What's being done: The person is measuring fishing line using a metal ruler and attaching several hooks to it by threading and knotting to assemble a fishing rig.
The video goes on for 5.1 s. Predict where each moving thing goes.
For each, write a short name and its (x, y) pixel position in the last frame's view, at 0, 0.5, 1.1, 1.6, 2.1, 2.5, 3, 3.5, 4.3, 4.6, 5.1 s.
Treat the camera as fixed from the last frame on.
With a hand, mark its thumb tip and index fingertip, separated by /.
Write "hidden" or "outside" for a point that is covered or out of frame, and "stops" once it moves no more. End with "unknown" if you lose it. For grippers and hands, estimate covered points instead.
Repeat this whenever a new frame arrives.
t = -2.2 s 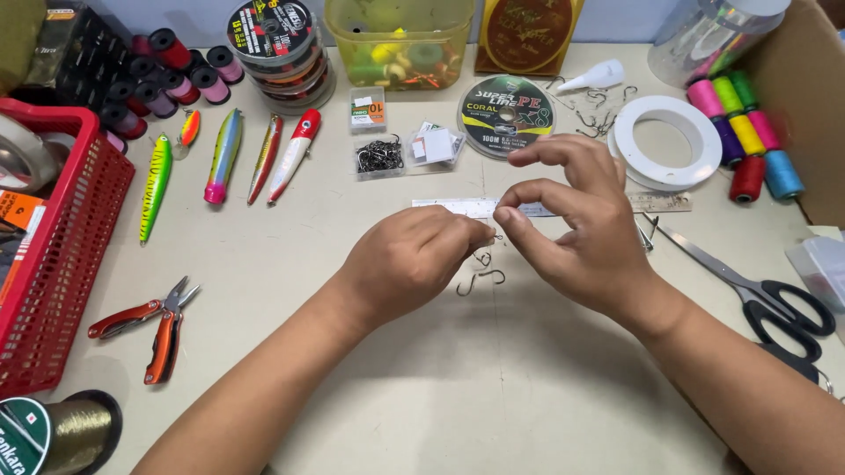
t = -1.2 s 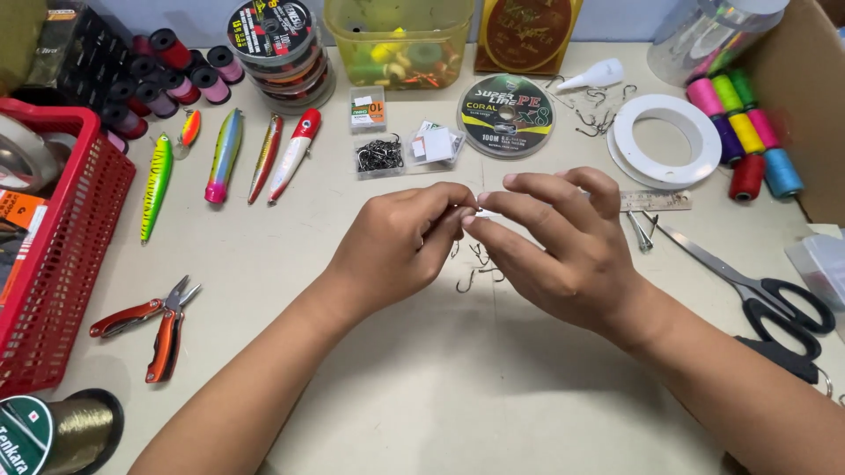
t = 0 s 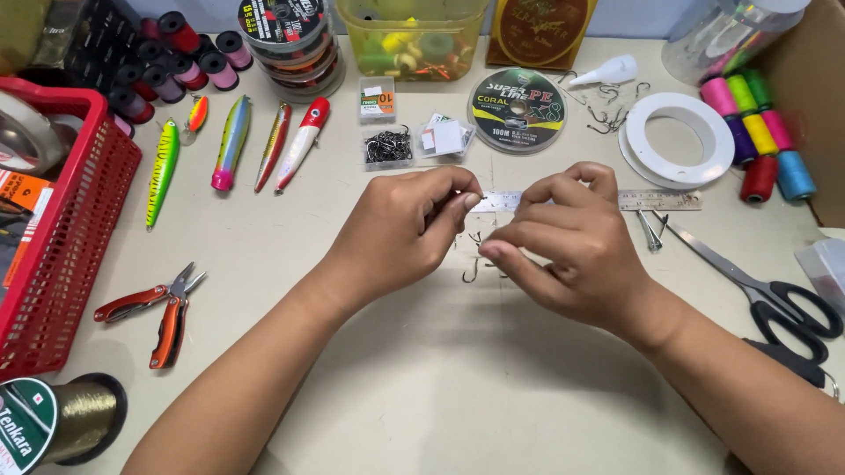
fishing line rig with hooks: (477, 243) (484, 246) (486, 246) (494, 251) (504, 270) (504, 270) (502, 269) (484, 251) (482, 250) (484, 244) (493, 247)
left hand: (471, 201)/(473, 204) (480, 210)/(485, 212) (479, 214)/(475, 215) (475, 218)/(491, 230) (495, 226)/(500, 224) (483, 222)/(499, 229) (492, 220)/(508, 222) (467, 204)/(473, 199) (476, 210)/(480, 205) (480, 217)/(475, 212) (482, 229)/(489, 229)
right hand: (484, 242)/(495, 249) (486, 222)/(495, 213) (500, 209)/(513, 216) (515, 205)/(519, 209) (521, 205)/(525, 207) (516, 205)/(520, 208) (506, 215)/(500, 217) (504, 220)/(491, 209) (488, 226)/(492, 222) (514, 204)/(516, 205) (508, 206)/(506, 206)

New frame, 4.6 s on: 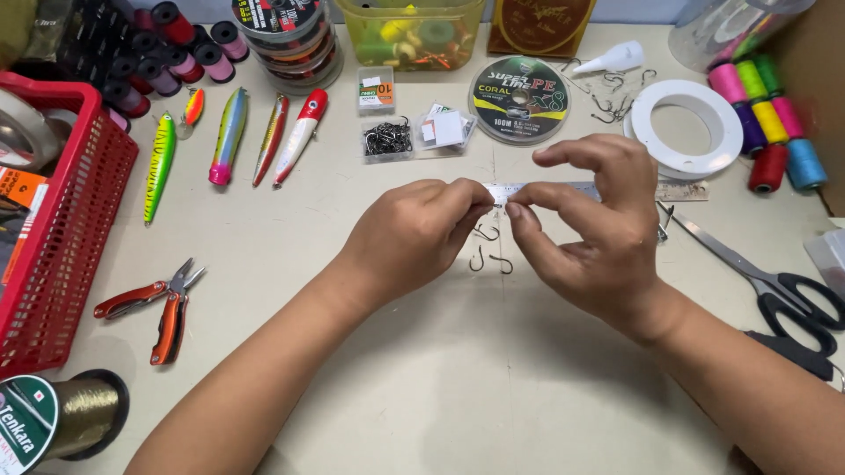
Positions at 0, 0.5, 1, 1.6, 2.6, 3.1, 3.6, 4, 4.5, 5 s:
left hand: (482, 208)/(476, 204) (483, 221)/(490, 221) (485, 216)/(497, 212) (479, 198)/(485, 195) (485, 216)/(485, 217) (489, 216)/(495, 216) (477, 199)/(475, 198) (480, 199)/(482, 203) (483, 207)/(476, 207) (487, 217)/(486, 221)
right hand: (516, 195)/(519, 196) (510, 198)/(508, 197) (500, 218)/(490, 223) (488, 213)/(496, 203) (521, 189)/(522, 193) (506, 219)/(499, 219) (494, 219)/(493, 203) (491, 208)/(498, 197) (509, 198)/(514, 205) (513, 196)/(516, 196)

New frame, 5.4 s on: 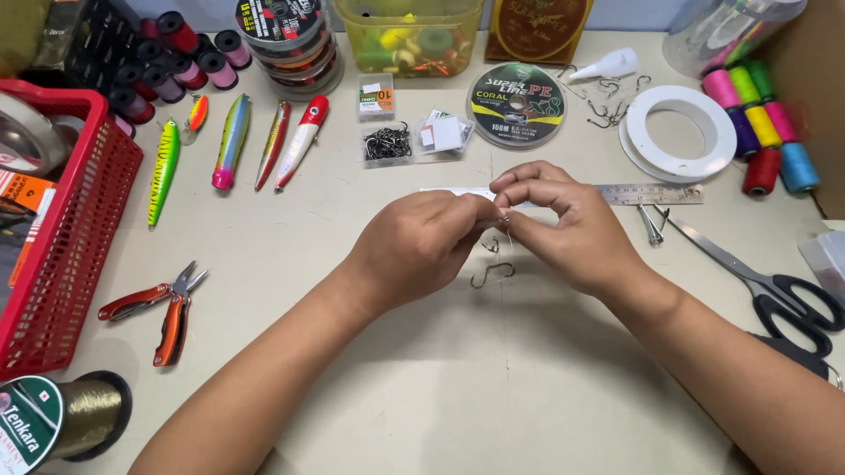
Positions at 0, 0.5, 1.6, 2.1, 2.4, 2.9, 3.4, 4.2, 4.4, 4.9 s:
left hand: (486, 214)/(489, 219) (472, 201)/(475, 203) (480, 210)/(478, 208) (483, 206)/(490, 200) (481, 203)/(486, 200) (488, 211)/(494, 212) (485, 201)/(491, 176) (466, 201)/(474, 197) (469, 203)/(482, 203) (465, 191)/(474, 190)
right hand: (499, 217)/(495, 219) (488, 213)/(494, 201) (509, 198)/(498, 202) (503, 208)/(496, 203) (501, 206)/(495, 198) (503, 202)/(499, 206) (507, 202)/(505, 198) (496, 219)/(492, 215) (495, 219)/(491, 214) (492, 215)/(494, 220)

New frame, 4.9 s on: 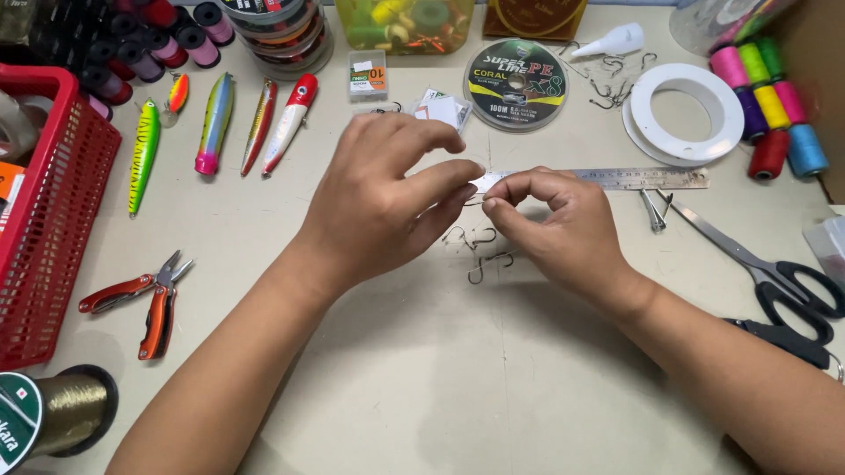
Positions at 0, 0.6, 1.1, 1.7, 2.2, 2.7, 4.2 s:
left hand: (461, 175)/(470, 175) (462, 210)/(459, 211) (472, 178)/(458, 205) (487, 194)/(481, 201) stops

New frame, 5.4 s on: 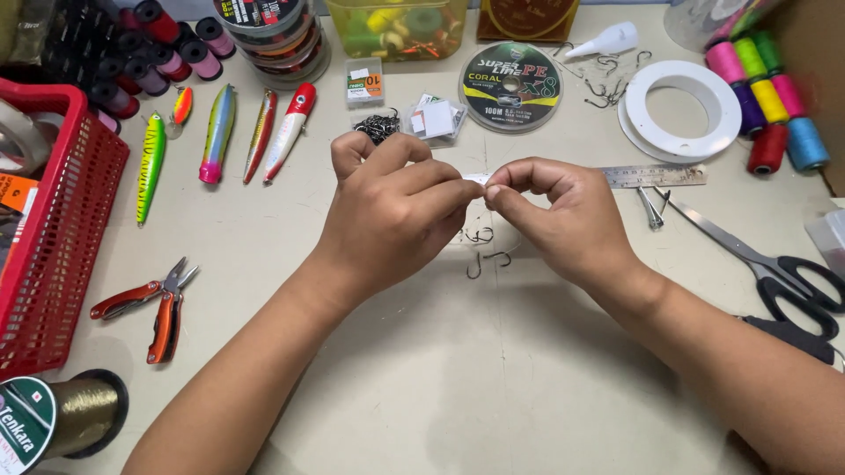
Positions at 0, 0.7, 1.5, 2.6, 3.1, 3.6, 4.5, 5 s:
fishing line rig with hooks: (479, 237) (483, 231) (491, 242) (473, 250) (475, 257) (482, 247) stops
left hand: (459, 174)/(469, 195) (460, 167)/(456, 193) (494, 197)/(513, 190) (483, 204)/(486, 217) (489, 211)/(499, 220) (461, 213)/(464, 171) (459, 222)/(466, 217) (454, 219)/(459, 219)
right hand: (493, 189)/(489, 196) (494, 185)/(490, 192) (502, 181)/(493, 183) (497, 188)/(486, 186) (494, 188)/(487, 185) (491, 206)/(486, 202) (500, 222)/(487, 220) (488, 218)/(476, 214)

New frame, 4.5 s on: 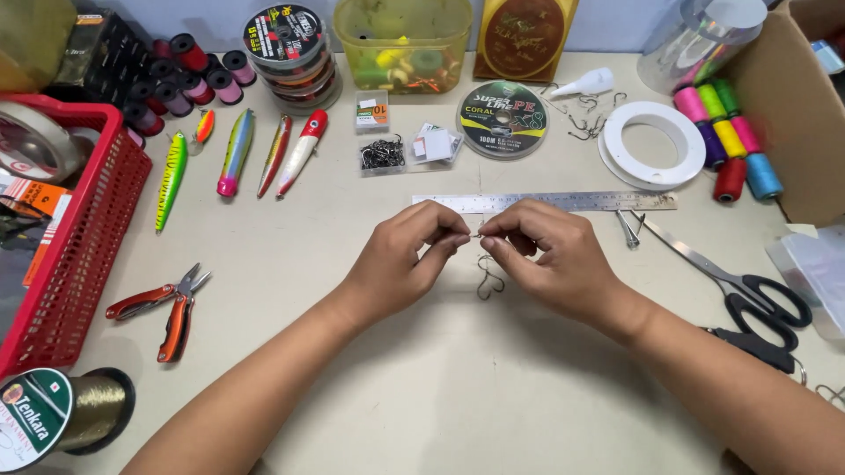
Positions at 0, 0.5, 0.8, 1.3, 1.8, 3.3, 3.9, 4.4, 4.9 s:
orange-handled pliers: (174, 300) (174, 300) (174, 300) (174, 300) (174, 300) (383, 221) (432, 237) stops
left hand: (458, 235)/(464, 230) (453, 234)/(457, 234) (453, 233)/(458, 234) (451, 232)/(456, 234) (447, 248)/(453, 246) (395, 224)/(391, 212) (448, 244)/(435, 217) (450, 247)/(439, 218) (453, 250)/(443, 223)
right hand: (494, 235)/(483, 232) (483, 232)/(472, 229) (483, 231)/(472, 226) (486, 227)/(475, 225) (476, 248)/(471, 246) (494, 227)/(492, 230) (510, 228)/(503, 229) (504, 234)/(496, 234) (501, 231)/(494, 232)

